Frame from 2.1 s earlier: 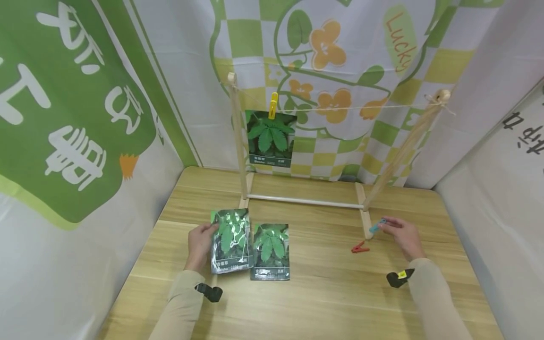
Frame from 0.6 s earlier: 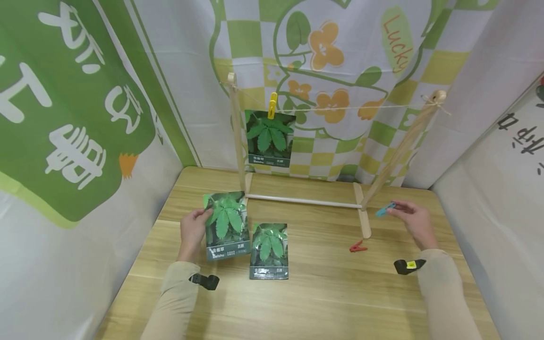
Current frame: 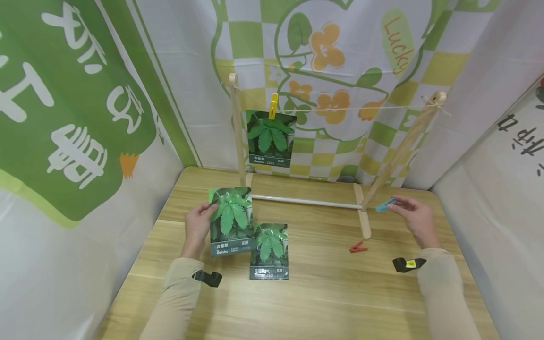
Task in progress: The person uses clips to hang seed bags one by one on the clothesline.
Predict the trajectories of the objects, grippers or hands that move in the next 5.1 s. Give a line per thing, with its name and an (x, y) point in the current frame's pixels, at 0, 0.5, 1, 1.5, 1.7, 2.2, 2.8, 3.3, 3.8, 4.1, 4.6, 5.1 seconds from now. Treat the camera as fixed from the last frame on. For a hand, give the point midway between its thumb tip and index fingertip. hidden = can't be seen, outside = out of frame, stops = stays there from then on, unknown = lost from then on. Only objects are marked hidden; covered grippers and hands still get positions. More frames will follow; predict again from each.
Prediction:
green seed bag: (231, 221) (233, 215) (235, 210) (238, 204) (241, 200) (246, 196) (257, 189) (267, 184) (274, 181) (281, 177) (292, 170) (301, 164)
blue clothespin: (385, 205) (386, 200) (386, 197) (386, 192) (386, 189) (388, 180) (387, 173) (382, 167) (378, 158) (377, 152) (370, 131) (360, 110)
left hand: (210, 203) (212, 197) (214, 193) (217, 186) (219, 182) (224, 178) (234, 173) (243, 169) (253, 165) (258, 161) (268, 154) (277, 148)
right hand: (380, 200) (378, 196) (379, 192) (382, 188) (380, 185) (383, 176) (382, 171) (378, 163) (373, 155) (373, 149) (366, 128) (355, 105)

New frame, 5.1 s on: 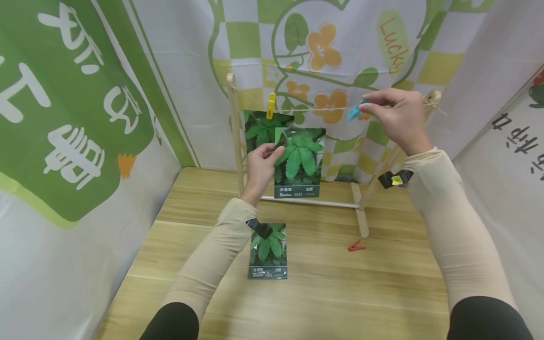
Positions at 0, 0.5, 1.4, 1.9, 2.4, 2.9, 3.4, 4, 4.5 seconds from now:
green seed bag: (298, 163) (306, 159) (318, 152) (319, 150) (318, 149) (319, 147) stops
blue clothespin: (356, 110) (340, 101) (327, 116) stops
left hand: (275, 147) (282, 143) (294, 139) (294, 139) (291, 140) (288, 141) (286, 141) (284, 146) (284, 153)
right hand: (351, 105) (333, 94) (318, 110) (318, 111) (318, 112) (323, 113) (329, 121) (332, 134) (331, 147)

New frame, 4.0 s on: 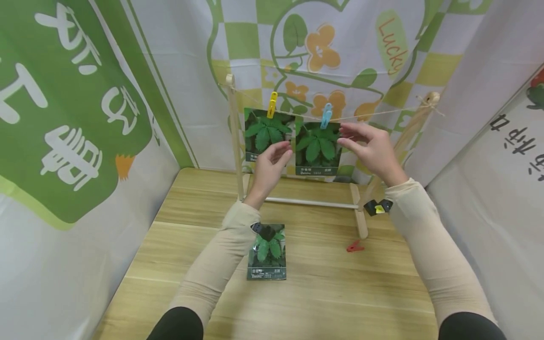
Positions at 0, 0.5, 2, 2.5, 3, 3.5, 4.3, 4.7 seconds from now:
left hand: (283, 147) (282, 154) (273, 176) (271, 182) (266, 188) (264, 194) (259, 206) (257, 212)
right hand: (331, 135) (330, 148) (336, 181) (339, 189) (339, 196) (342, 205) (345, 216) (345, 224)

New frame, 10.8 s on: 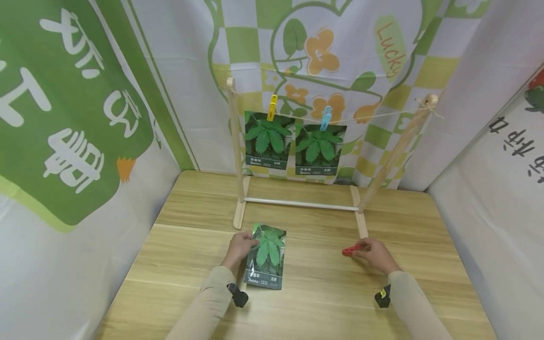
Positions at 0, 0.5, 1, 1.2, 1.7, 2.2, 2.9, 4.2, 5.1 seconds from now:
green seed bag: (265, 256) (265, 255) (266, 252) (267, 250) (268, 245) (269, 242) (269, 235) (272, 224) (280, 214)
red clothespin: (351, 250) (351, 243) (352, 242) (353, 241) (352, 236) (355, 229) (358, 226) (361, 209) (367, 197)
left hand: (251, 239) (250, 237) (251, 234) (251, 233) (252, 229) (252, 226) (252, 220) (253, 210) (259, 200)
right hand: (344, 246) (345, 240) (344, 235) (344, 234) (343, 231) (346, 226) (349, 222) (353, 206) (360, 194)

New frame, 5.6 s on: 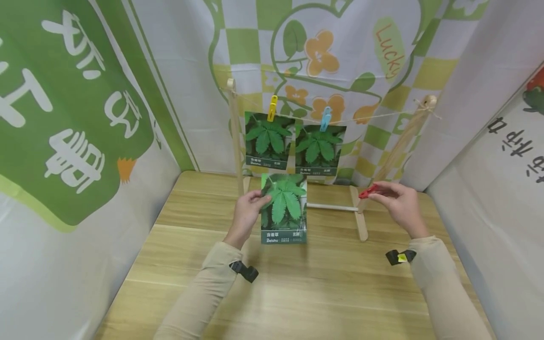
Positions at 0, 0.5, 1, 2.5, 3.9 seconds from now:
green seed bag: (284, 209) (290, 203) (297, 198) (320, 182) (350, 170)
red clothespin: (368, 192) (371, 185) (374, 177) (376, 149) (387, 107)
left hand: (263, 195) (270, 189) (276, 185) (298, 170) (325, 157)
right hand: (361, 189) (364, 183) (368, 175) (369, 149) (377, 101)

